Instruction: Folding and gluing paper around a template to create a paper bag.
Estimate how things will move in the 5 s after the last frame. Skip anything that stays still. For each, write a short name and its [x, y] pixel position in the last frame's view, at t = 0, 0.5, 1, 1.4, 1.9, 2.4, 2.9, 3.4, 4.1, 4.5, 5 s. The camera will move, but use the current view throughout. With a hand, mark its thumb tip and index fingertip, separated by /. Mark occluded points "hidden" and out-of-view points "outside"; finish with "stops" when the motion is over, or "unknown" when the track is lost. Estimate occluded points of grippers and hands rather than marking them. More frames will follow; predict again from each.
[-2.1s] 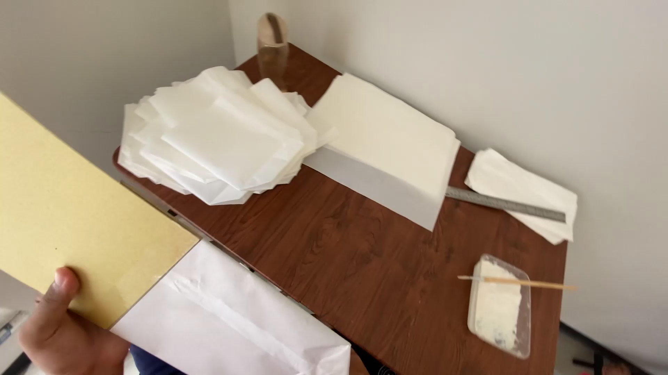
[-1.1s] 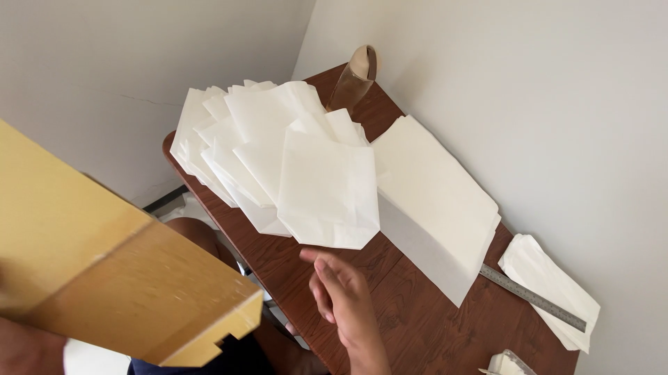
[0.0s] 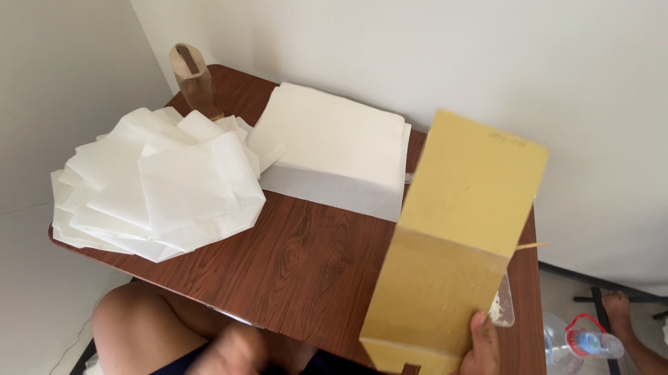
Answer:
yellow cardboard template: [457, 242] [482, 251] [513, 262] [395, 225] [348, 198] [352, 206] [357, 204] [361, 199] stops
white paper sheet: [332, 191] [332, 191] [338, 202] [306, 243] [306, 249] [306, 249] [306, 249] [306, 249] [306, 249] [306, 249] [303, 253]
left hand: [211, 361]/[218, 340] [353, 280]/[356, 267] [329, 255]/[330, 230] [308, 306]/[309, 285] [290, 281]/[283, 258] [287, 281]/[279, 260] [286, 281]/[279, 258] [287, 281]/[279, 258] [286, 282]/[278, 258] [270, 294]/[227, 266] [272, 307]/[275, 286]

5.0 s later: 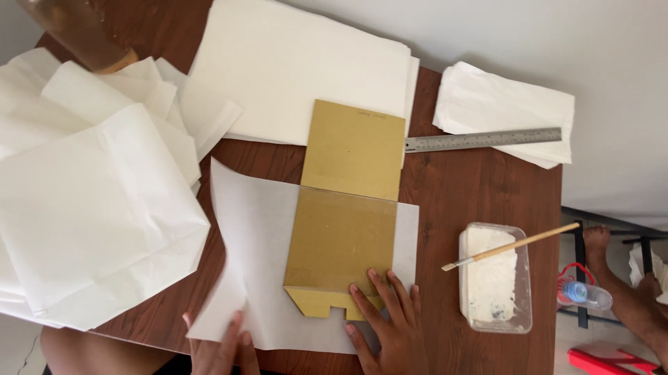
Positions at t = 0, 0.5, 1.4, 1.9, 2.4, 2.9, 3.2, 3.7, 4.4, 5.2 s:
white paper sheet: [277, 266] [345, 271] [352, 276] [347, 278] [344, 279] [344, 279] [344, 279] [337, 280] [334, 275] [328, 278]
left hand: [243, 338]/[243, 318] [345, 352]/[343, 348] [334, 328]/[357, 274] [336, 306]/[364, 246] [307, 242]/[354, 238] [343, 272]/[354, 235] [352, 277]/[358, 233] [351, 267]/[361, 231] [338, 313]/[366, 231] [366, 266]/[372, 227]
right hand: [349, 323]/[353, 288] [382, 317]/[378, 284] [385, 320]/[379, 287] [372, 316]/[370, 293] [303, 354]/[291, 312] outside/[271, 368] [392, 338]/[422, 311] [370, 335]/[390, 300] [378, 341]/[366, 300] [379, 318]/[378, 282]

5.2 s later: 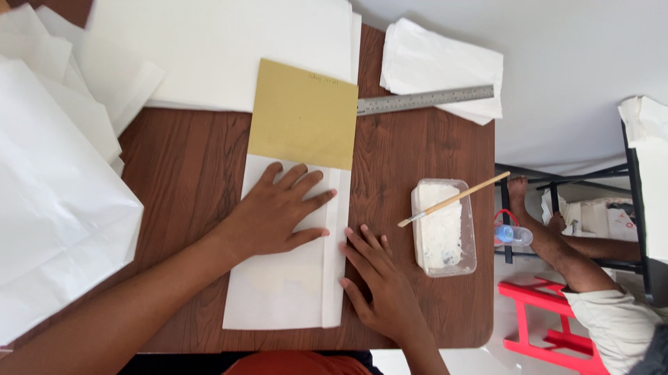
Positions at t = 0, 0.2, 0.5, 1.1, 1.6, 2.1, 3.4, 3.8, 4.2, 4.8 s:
left hand: [327, 230]/[329, 190] [329, 236]/[330, 190] [325, 237]/[339, 197] [333, 242]/[333, 191] [331, 242]/[335, 192] [310, 210]/[335, 191] [333, 221]/[333, 196] [328, 238]/[333, 197] [327, 235]/[333, 203] [298, 209]/[329, 189]
right hand: [344, 278]/[340, 244] [334, 280]/[335, 244] [329, 289]/[329, 252] outside/[296, 318] [343, 248]/[340, 213] [304, 347]/[312, 267] outside [351, 354]/[345, 330] [320, 361]/[314, 333] [354, 333]/[366, 313]

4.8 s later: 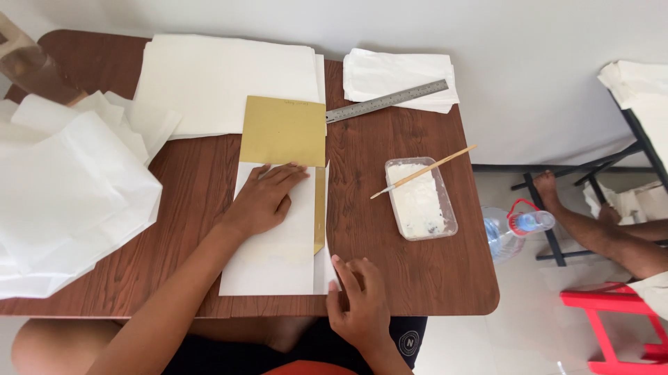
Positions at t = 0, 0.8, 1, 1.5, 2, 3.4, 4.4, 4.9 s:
wooden glue brush: [423, 171] [423, 171] [423, 171] [471, 147] [490, 170] [491, 149] [441, 148] [427, 178]
left hand: [283, 195]/[305, 176] [328, 213]/[328, 181] [326, 212]/[327, 181] [326, 218]/[325, 175] [326, 222]/[321, 181] [311, 195]/[317, 171] [320, 193]/[328, 172] [326, 205]/[326, 162]
right hand: [333, 281]/[336, 257] [459, 172]/[458, 186] [448, 136]/[444, 169] [512, 128]/[491, 144] [502, 163]/[487, 173] [520, 136]/[500, 152] [480, 128]/[469, 143] [437, 173]/[433, 180]

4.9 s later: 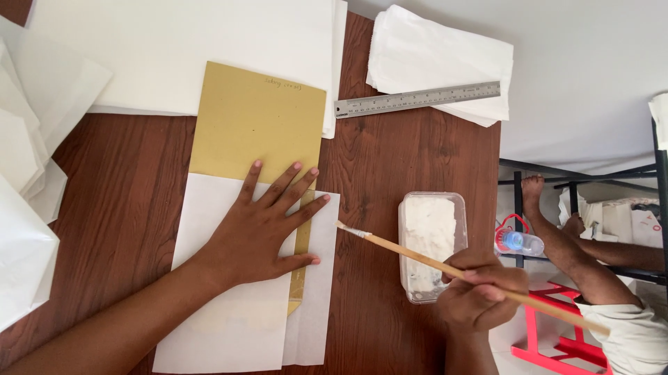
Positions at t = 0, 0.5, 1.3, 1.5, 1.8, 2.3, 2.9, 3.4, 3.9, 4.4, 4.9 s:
wooden glue brush: [473, 278] [452, 286] [457, 283] [447, 292] [463, 298] [450, 291] [438, 285] [436, 284] [439, 278] [455, 281] [455, 282]
left hand: [322, 258]/[331, 195] [322, 259]/[329, 195] [322, 265]/[329, 193] [322, 265]/[329, 192] [322, 266]/[329, 192] [322, 266]/[326, 192] [327, 257]/[327, 189] [327, 259]/[328, 188] [326, 265]/[328, 189] [327, 268]/[330, 188] [326, 279]/[330, 189]
right hand: [493, 283]/[476, 273] [460, 291]/[447, 281] [461, 288]/[456, 273] [449, 294]/[437, 281] [470, 302]/[452, 284] [458, 297]/[443, 283] [445, 293]/[430, 280] [440, 290]/[426, 278] [449, 286]/[434, 278] [462, 288]/[448, 273] [478, 277]/[455, 282]

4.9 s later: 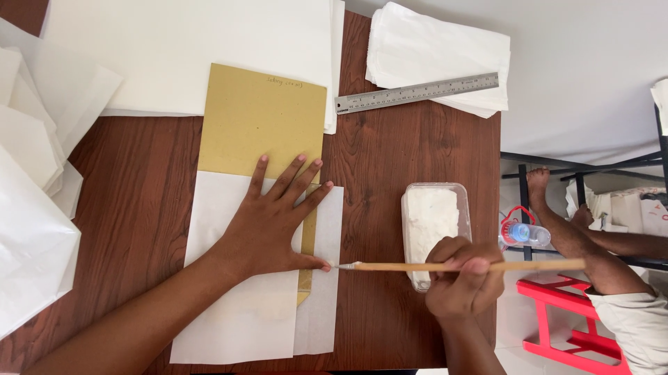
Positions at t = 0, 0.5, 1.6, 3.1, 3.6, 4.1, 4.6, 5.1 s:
wooden glue brush: [457, 267] [461, 269] [545, 254] [456, 288] [456, 287] [463, 284] [470, 289] [449, 289]
left hand: [332, 271]/[332, 182] [330, 274]/[332, 183] [329, 273]/[322, 193] [330, 277]/[326, 195] [328, 283]/[326, 194] [328, 288]/[326, 194] [327, 293]/[327, 193] [325, 300]/[328, 193]
right hand: [479, 260]/[457, 267] [468, 272]/[450, 261] [557, 249]/[523, 250] [468, 291]/[443, 286] [466, 289]/[446, 284] [475, 291]/[454, 283] [494, 292]/[466, 289] [461, 285]/[438, 289]

